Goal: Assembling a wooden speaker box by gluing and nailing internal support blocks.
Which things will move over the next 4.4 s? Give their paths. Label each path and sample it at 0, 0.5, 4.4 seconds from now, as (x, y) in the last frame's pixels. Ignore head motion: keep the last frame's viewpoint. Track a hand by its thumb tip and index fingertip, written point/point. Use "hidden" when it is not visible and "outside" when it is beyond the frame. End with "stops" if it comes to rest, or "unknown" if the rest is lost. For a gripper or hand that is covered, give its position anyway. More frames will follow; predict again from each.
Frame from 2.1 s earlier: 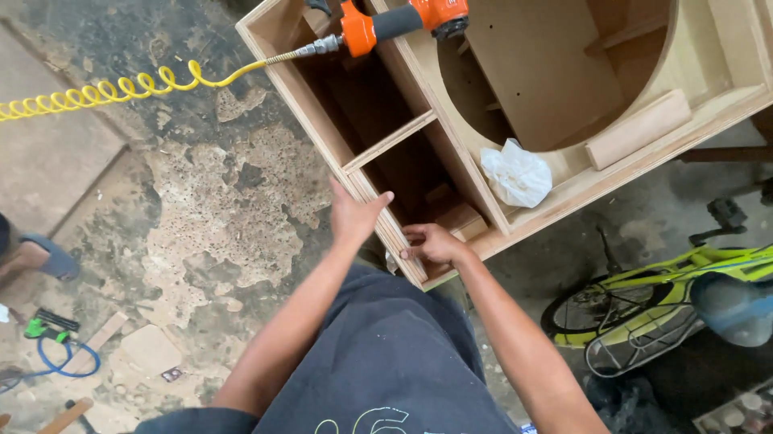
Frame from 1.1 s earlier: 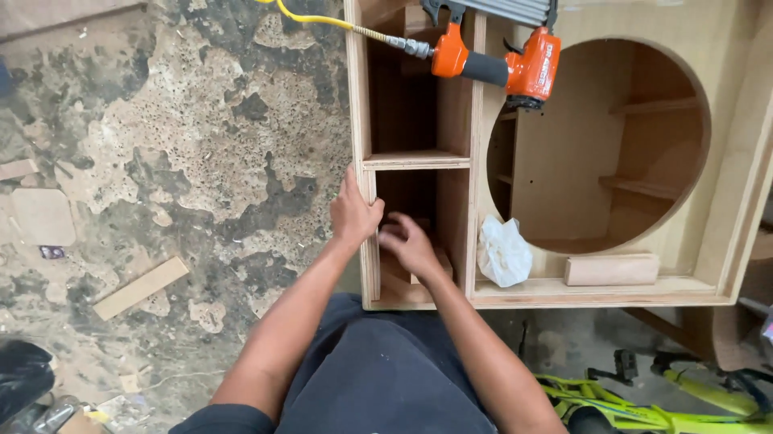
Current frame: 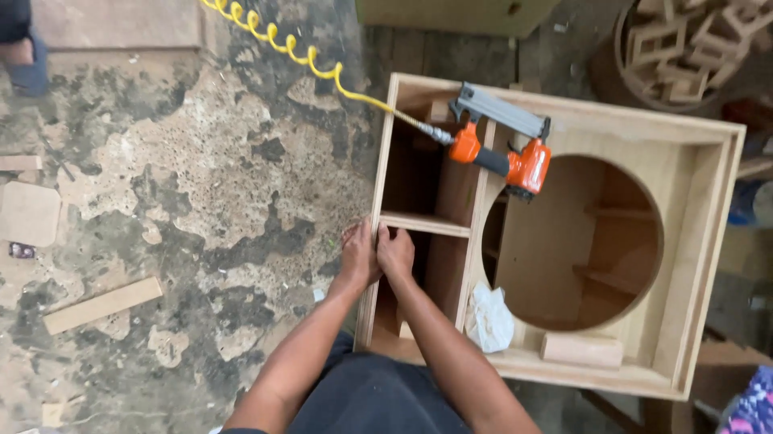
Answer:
right hand: (382, 225)/(392, 231) (396, 233)/(393, 236) unknown

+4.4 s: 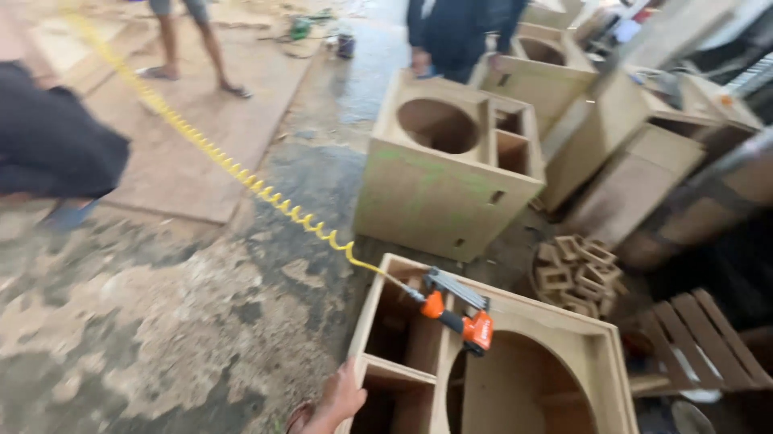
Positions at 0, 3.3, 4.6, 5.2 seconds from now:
orange pneumatic nail gun: (457, 313) (484, 358) (390, 406) (390, 405)
left hand: (362, 390)/(353, 357) (352, 394)/(340, 359) (354, 394)/(340, 370) (355, 387)/(345, 362)

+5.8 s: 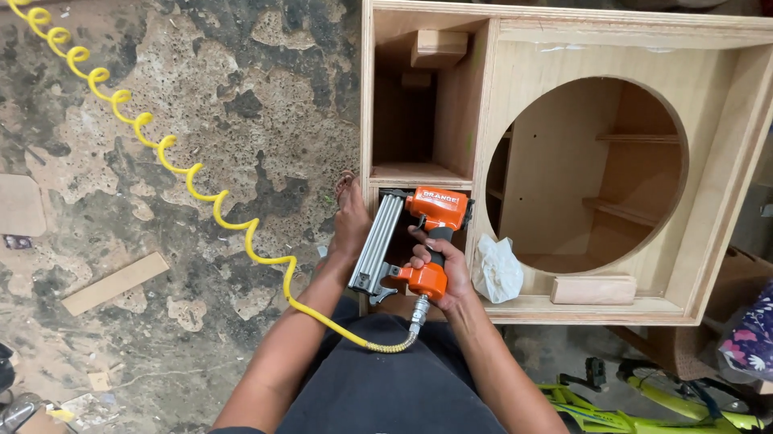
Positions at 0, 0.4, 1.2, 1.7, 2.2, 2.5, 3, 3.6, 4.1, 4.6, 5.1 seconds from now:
orange pneumatic nail gun: (418, 237) (418, 237) (415, 231) (415, 232) (416, 234) (415, 234) (415, 233) (448, 261) (475, 300) (499, 325) (474, 334)
left hand: (371, 210)/(357, 180) (378, 205)/(358, 181) (379, 202)/(355, 181) (381, 203)/(356, 184) (379, 205)/(356, 184) (381, 204)/(357, 180) (383, 202)/(357, 180) (382, 224)/(373, 188) (380, 234)/(371, 195) (391, 289)/(369, 257) (358, 326)/(358, 295)
right hand: (428, 244)/(410, 230) (426, 240)/(408, 225) (428, 229)/(407, 220) (430, 233)/(409, 222) (430, 236)/(408, 222) (429, 237)/(407, 224) (429, 235)/(406, 223) (454, 263)/(439, 245) (483, 300)/(479, 306) (512, 329)/(504, 319) (483, 339)/(477, 336)

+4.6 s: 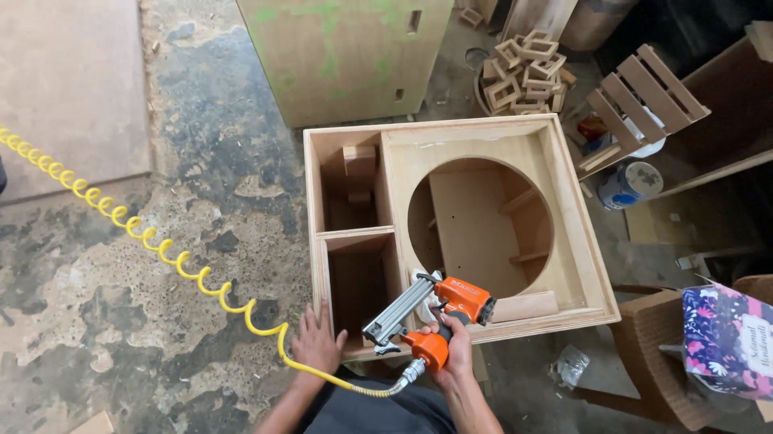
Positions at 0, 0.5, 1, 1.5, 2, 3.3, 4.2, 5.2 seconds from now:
orange pneumatic nail gun: (432, 316) (418, 337) (429, 361) (423, 338) (396, 354) (397, 332) (407, 180) (414, 161)
left hand: (346, 331)/(323, 300) (317, 370)/(315, 339) (139, 296)/(135, 290) (309, 363)/(331, 341) (329, 342)/(332, 338) (333, 311)/(317, 310) (295, 210)/(301, 178) (221, 298)/(212, 297)
right hand: (443, 315)/(436, 311) (426, 338)/(421, 339) (431, 367)/(427, 372) (414, 350)/(409, 345) (381, 368)/(382, 360) (379, 331)/(392, 332) (410, 178)/(406, 180) (413, 184)/(407, 194)

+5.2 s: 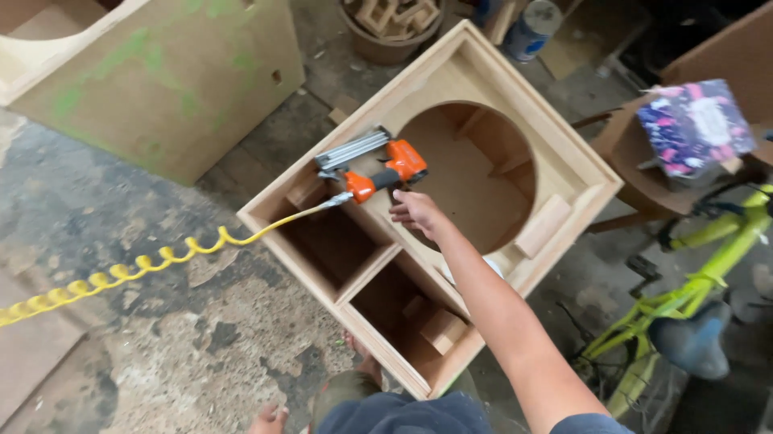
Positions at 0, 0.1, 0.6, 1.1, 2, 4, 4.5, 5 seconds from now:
white plastic glue bag: (489, 268) (489, 268) (489, 268) (489, 268) (475, 275) hidden hidden (514, 249)
bevelled wooden support block: (542, 225) (542, 225) (542, 225) (565, 230) (497, 426) (465, 315) (445, 279) (476, 294)
left hand: (288, 403)/(276, 405) (293, 389)/(283, 391) (359, 413)/(348, 415) (409, 408)/(392, 403) outside/(473, 429) (456, 318)/(466, 296) (438, 284)/(451, 265) (461, 288)/(471, 269)
right hand: (395, 192)/(392, 201) (429, 205)/(427, 213) (545, 241)/(559, 191) (574, 222)/(566, 211) (491, 304)/(477, 256) unknown

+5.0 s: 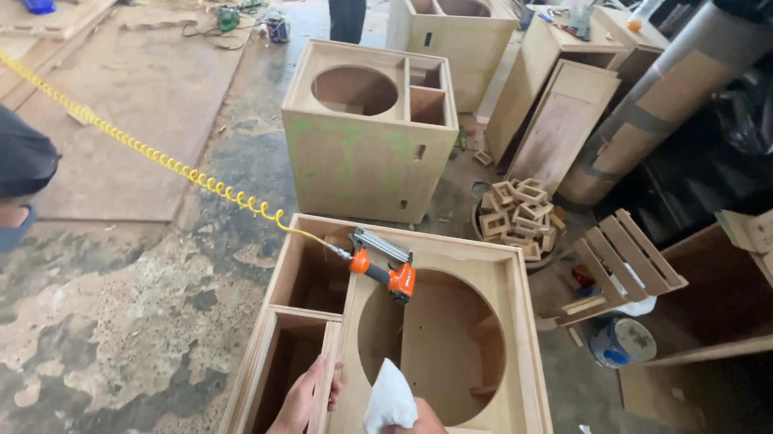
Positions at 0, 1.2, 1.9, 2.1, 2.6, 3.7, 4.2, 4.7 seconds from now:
white plastic glue bag: (390, 400) (380, 410) (393, 425) (394, 430) outside outside outside outside
bevelled wooden support block: (324, 376) (289, 402) (315, 409) (318, 418) outside outside outside outside
left hand: (319, 355)/(345, 366) (282, 382)/(312, 385) (308, 393)/(338, 392) (312, 401)/(334, 427) (297, 419)/outside outside outside outside
right hand: (390, 428)/(384, 415) (401, 421)/(372, 391) (406, 424)/(383, 408) (417, 423)/(385, 414) outside/(380, 423) outside outside outside

